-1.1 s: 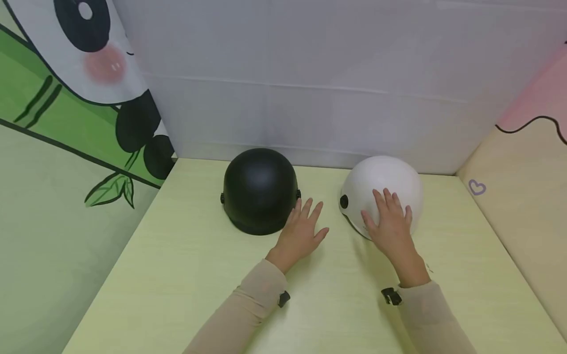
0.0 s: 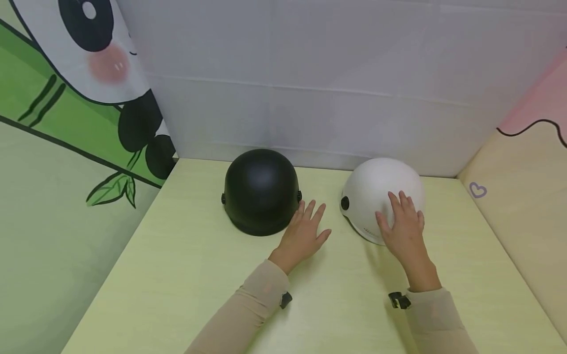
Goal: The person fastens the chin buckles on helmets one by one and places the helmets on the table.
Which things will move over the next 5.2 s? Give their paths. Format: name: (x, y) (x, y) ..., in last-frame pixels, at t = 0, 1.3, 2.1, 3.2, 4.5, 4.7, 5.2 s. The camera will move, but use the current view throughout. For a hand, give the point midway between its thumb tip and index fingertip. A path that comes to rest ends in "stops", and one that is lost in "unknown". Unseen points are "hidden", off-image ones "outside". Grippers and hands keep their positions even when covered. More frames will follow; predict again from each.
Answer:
left hand: (319, 217) (336, 211) (346, 212) (357, 203) (355, 199) (354, 199) unknown
right hand: (375, 203) (402, 198) (413, 206) (413, 204) (407, 198) (406, 196) (404, 191)

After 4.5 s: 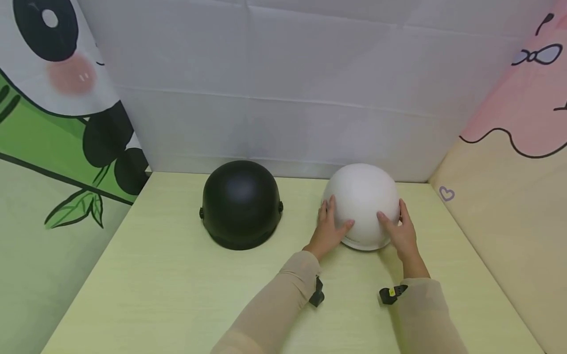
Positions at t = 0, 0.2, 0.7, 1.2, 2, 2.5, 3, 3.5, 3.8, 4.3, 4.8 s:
right hand: (382, 204) (381, 202) (380, 197) (377, 195) (373, 193) (370, 193) (367, 194) (363, 194) (361, 195) (360, 198) (357, 200)

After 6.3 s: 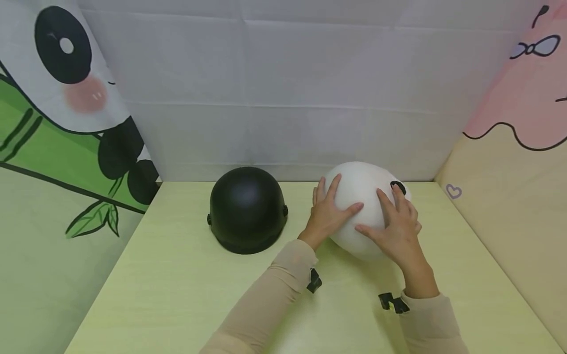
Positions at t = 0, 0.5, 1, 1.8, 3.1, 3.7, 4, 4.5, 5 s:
white helmet: (364, 209) (361, 210) (359, 211) (355, 213) (346, 218) (344, 219) stops
left hand: (342, 188) (338, 190) (332, 193) (320, 203) (310, 214) (307, 202) (317, 197) (332, 189) (330, 191)
right hand: (359, 208) (375, 199) (380, 200) (367, 201) (349, 207) (345, 209) (341, 211) stops

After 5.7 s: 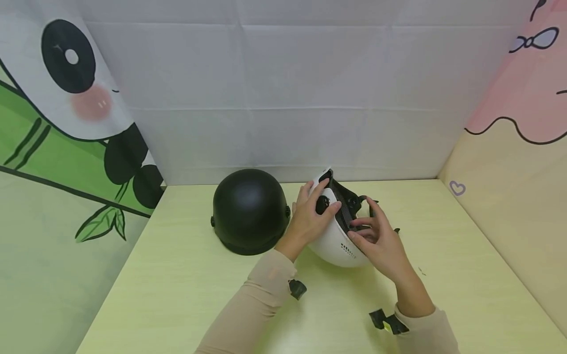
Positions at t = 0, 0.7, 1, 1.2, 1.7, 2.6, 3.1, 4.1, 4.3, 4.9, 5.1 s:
left hand: (325, 191) (306, 210) (302, 214) (299, 218) (296, 221) (302, 220) (312, 216) stops
right hand: (349, 214) (370, 212) (381, 212) (387, 213) (398, 214) (398, 218) (401, 219) (397, 215) (397, 215) (389, 220) (385, 222)

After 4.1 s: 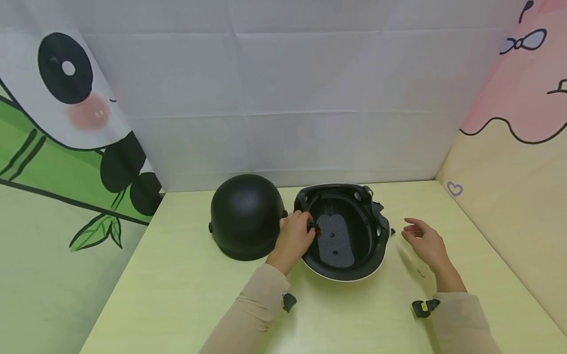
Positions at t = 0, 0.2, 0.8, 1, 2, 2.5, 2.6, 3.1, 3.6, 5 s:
left hand: (306, 225) (305, 226) (305, 226) (303, 225) (301, 220) (303, 217) (302, 215) (302, 211) (304, 208) (297, 215)
right hand: (395, 224) (394, 224) (386, 229) (382, 231) (380, 235) (380, 238) (381, 238) (383, 236) (392, 226) (401, 203)

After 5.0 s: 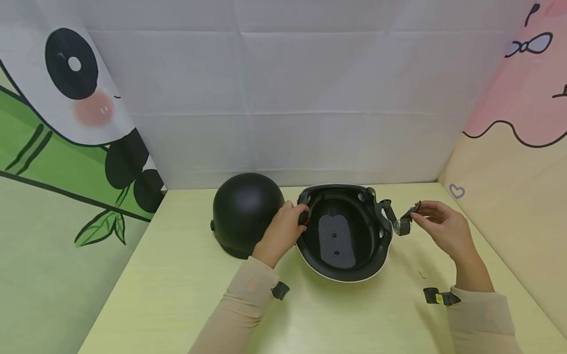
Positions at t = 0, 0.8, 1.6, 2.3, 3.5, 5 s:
left hand: (300, 219) (297, 221) (307, 206) (313, 201) (324, 208) (330, 216)
right hand: (405, 210) (406, 206) (393, 206) (375, 205) (344, 213) (339, 217)

